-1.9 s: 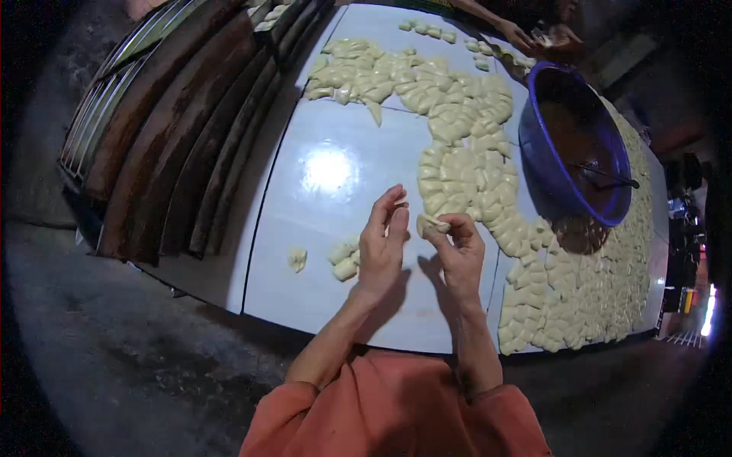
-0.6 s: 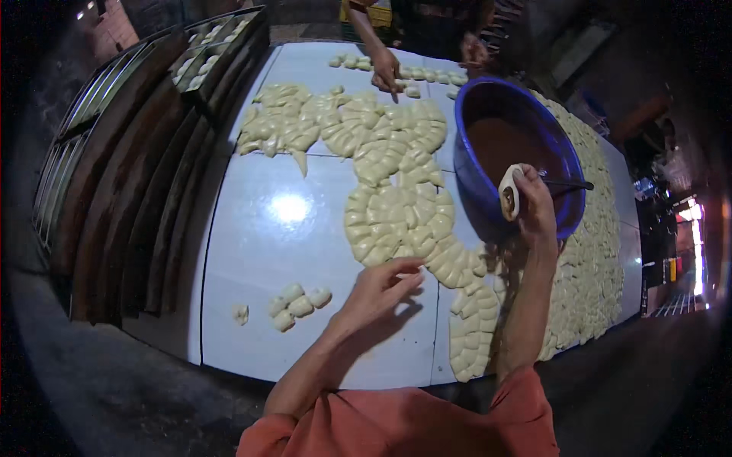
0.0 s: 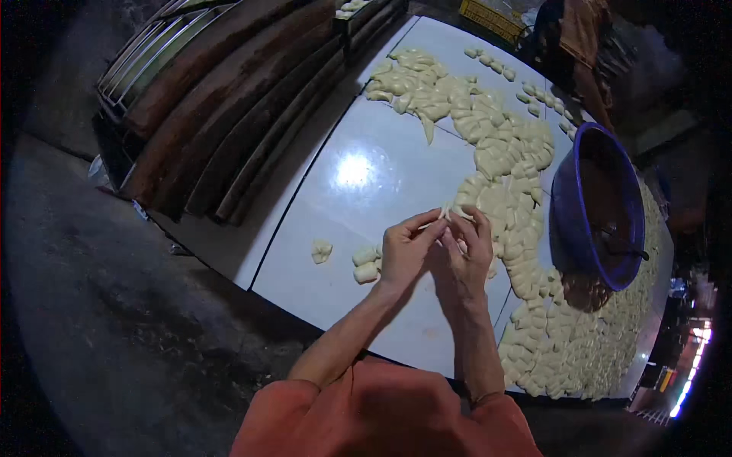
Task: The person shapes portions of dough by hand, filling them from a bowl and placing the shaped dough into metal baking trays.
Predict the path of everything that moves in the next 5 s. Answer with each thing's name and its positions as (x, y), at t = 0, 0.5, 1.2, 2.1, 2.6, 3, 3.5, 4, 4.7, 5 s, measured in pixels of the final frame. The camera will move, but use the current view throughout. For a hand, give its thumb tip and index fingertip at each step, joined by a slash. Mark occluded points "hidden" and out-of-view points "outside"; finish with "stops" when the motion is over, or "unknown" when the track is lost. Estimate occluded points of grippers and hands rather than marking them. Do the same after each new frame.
small filled dough piece: (453, 214) (424, 216) (413, 244) stops
large filled dough piece: hidden hidden hidden hidden (451, 117) (444, 115) (440, 137) (447, 127) (548, 103) (457, 158)
left hand: (440, 224)/(440, 215) (420, 213)/(422, 212) (410, 237)/(403, 224) (391, 270)/(385, 225) (370, 213)/(363, 188) (371, 211)/(366, 186) (405, 167)/(400, 157) (439, 132)/(437, 118) (437, 132)/(438, 115) (441, 128)/(446, 134)
right hand: (443, 234)/(451, 217) (418, 242)/(421, 221) (424, 251)/(422, 236) (425, 202)/(431, 183) (444, 115)/(455, 114) (446, 105)/(449, 114) (448, 131)/(453, 124) (450, 121)/(456, 125) (565, 103)/(569, 93) (453, 156)/(453, 136)

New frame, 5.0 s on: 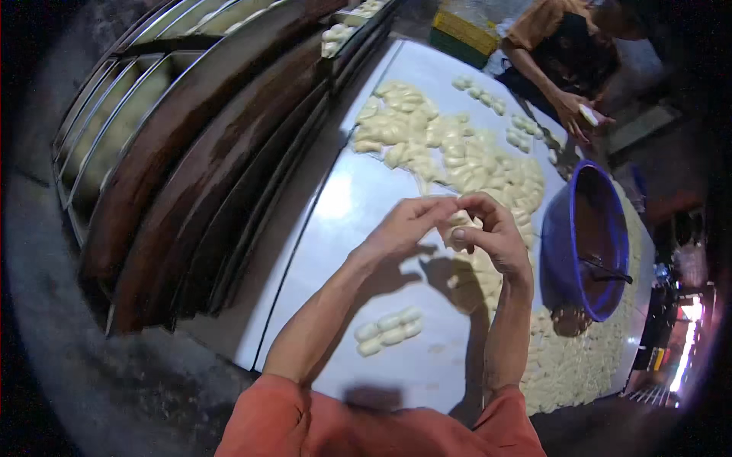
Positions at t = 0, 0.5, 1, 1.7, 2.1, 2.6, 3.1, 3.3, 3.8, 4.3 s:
large filled dough piece: (460, 230) (380, 276) (354, 290) (335, 295) (345, 302) (366, 293) (419, 303) (465, 313) (587, 273) (573, 258)
left hand: (444, 199)/(445, 195) (361, 269)/(365, 266) (353, 299)/(329, 247) (345, 300)/(326, 254) (330, 289)/(332, 270) (374, 305)/(356, 263) (407, 302)/(374, 251) (475, 328)/(463, 276) (481, 334)/(478, 302) (475, 332)/(473, 314)
right hand: (457, 232)/(456, 205) (397, 256)/(394, 256) (351, 294)/(354, 280) (342, 295)/(341, 278) (339, 307)/(341, 300) (381, 296)/(365, 280) (419, 303)/(429, 285) (460, 315)/(463, 298) (595, 263)/(591, 261) (570, 255)/(568, 257)

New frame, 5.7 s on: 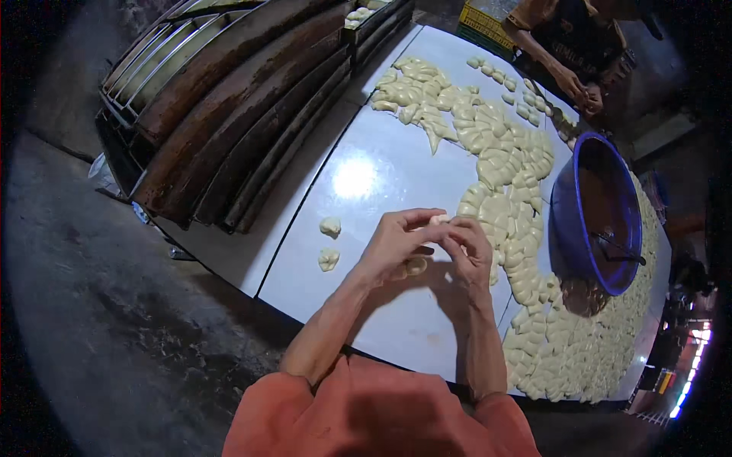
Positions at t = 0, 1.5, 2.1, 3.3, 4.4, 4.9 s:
large filled dough piece: (441, 221) (436, 262) stops
small dough lump: (331, 226) (329, 225) (334, 245) (398, 253) (591, 226) (578, 231)
left hand: (442, 225)/(442, 219) (338, 263)/(329, 247) (336, 249)/(332, 241) (388, 263)/(387, 255) (489, 265)/(485, 250) (493, 277)/(492, 266)
right hand: (437, 245)/(441, 219) (338, 231)/(332, 213) (333, 242)/(333, 239) (401, 253)/(399, 233) (598, 219)/(595, 218) (572, 229)/(570, 230)

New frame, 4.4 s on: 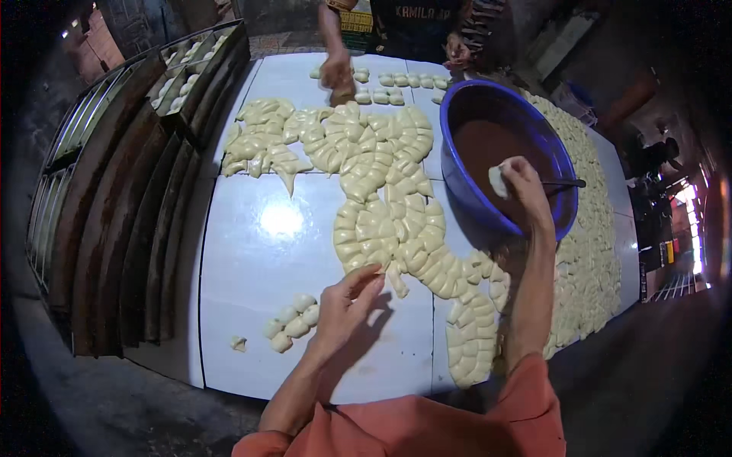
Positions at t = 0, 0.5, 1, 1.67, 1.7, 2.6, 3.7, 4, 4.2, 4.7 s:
cluster of filled dough buns: (292, 321) (292, 321) (292, 321) (292, 321) (292, 321) (292, 321) (313, 308) (297, 320) (303, 313) (199, 336)
small dough lump: (499, 181) (491, 190) (475, 204) (325, 243) (323, 246) (330, 273) hidden hidden hidden hidden
left hand: (382, 285)/(378, 268) (389, 296)/(390, 282) (412, 271)/(415, 257) (316, 253)/(320, 246) (317, 254)/(320, 246) (324, 272)/(333, 259) (329, 331)/(303, 284) (310, 342)/(276, 301) (312, 324)/(296, 304) (210, 350)/(199, 327)
right hand: (505, 170)/(501, 169) (482, 191)/(482, 192) (480, 175)/(476, 180) (329, 263)/(324, 236) (328, 262)/(322, 238) (333, 261)/(336, 244) (334, 327)/(313, 278) (322, 333)/(295, 291) (323, 321)/(310, 295) (244, 338)/(228, 304)

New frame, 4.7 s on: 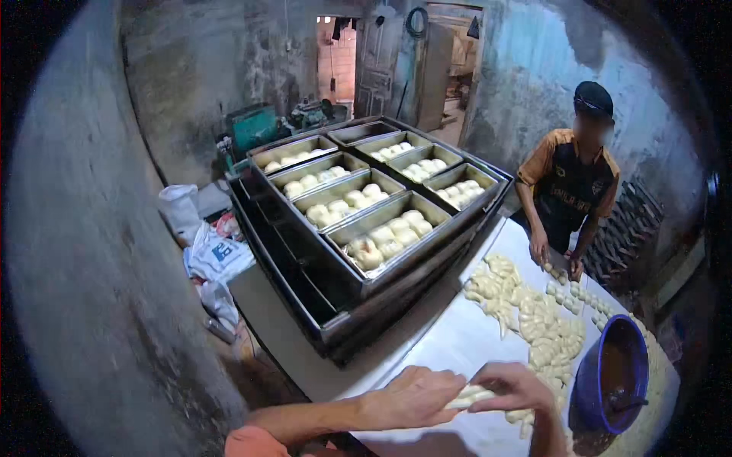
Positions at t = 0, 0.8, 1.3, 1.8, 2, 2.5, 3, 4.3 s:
cluster of filled dough buns: (469, 396) (365, 133) (365, 148) (359, 112) hidden hidden hidden hidden
left hand: (460, 408)/(455, 390) (367, 143)/(356, 133) (354, 158)/(352, 151) (217, 173)/(228, 141) (218, 314)/(240, 278) (459, 429)/(462, 411) (497, 409)/(495, 399) (501, 414)/(515, 403)
right hand: (472, 412)/(475, 387) (363, 137)/(362, 131) (371, 141)/(367, 136) (510, 203)/(512, 194) (543, 355)/(549, 350) (508, 440)/(506, 439) (501, 428)/(505, 424) (497, 433)/(506, 430)

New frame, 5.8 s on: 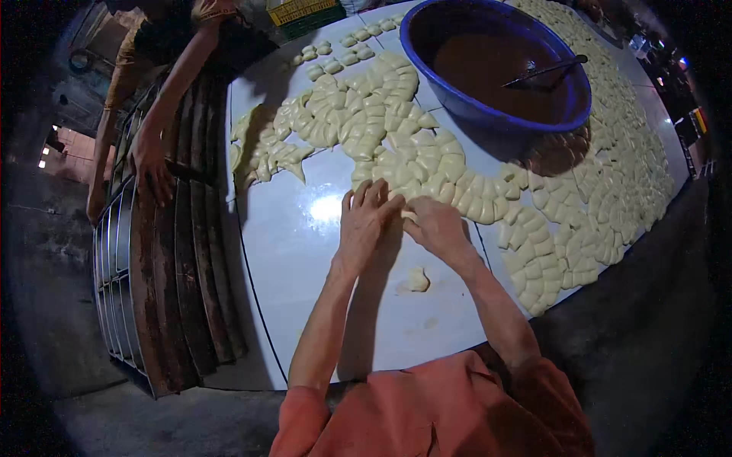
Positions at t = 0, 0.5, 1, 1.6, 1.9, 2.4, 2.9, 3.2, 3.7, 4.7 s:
dough portion: (407, 213) (457, 278) (455, 278) (452, 279) (452, 279) (452, 279) (452, 279) (452, 279) (452, 279) (437, 276)
dough portion: hidden hidden (386, 219) (390, 289) (404, 302) (390, 271) (407, 278) (417, 282) stops
dough portion: hidden hidden hidden hidden hidden hidden hidden (368, 201) (366, 320) (369, 317)
left hand: (390, 216)/(399, 198) (366, 214)/(370, 198) (372, 213)/(373, 202) (370, 221)/(374, 203) (380, 302)/(403, 282) (355, 284)/(357, 278) (321, 276)/(300, 240) (358, 210)/(367, 193) (362, 201)/(367, 193) (350, 231)/(349, 221)
right hand: (405, 219)/(408, 206) (452, 282)/(454, 270) (391, 233)/(394, 220) (382, 326)/(378, 314) (408, 304)/(399, 302) (374, 282)/(375, 280) (375, 261)/(379, 239) (372, 214)/(375, 201) (370, 340)/(373, 320) (428, 275)/(425, 266)

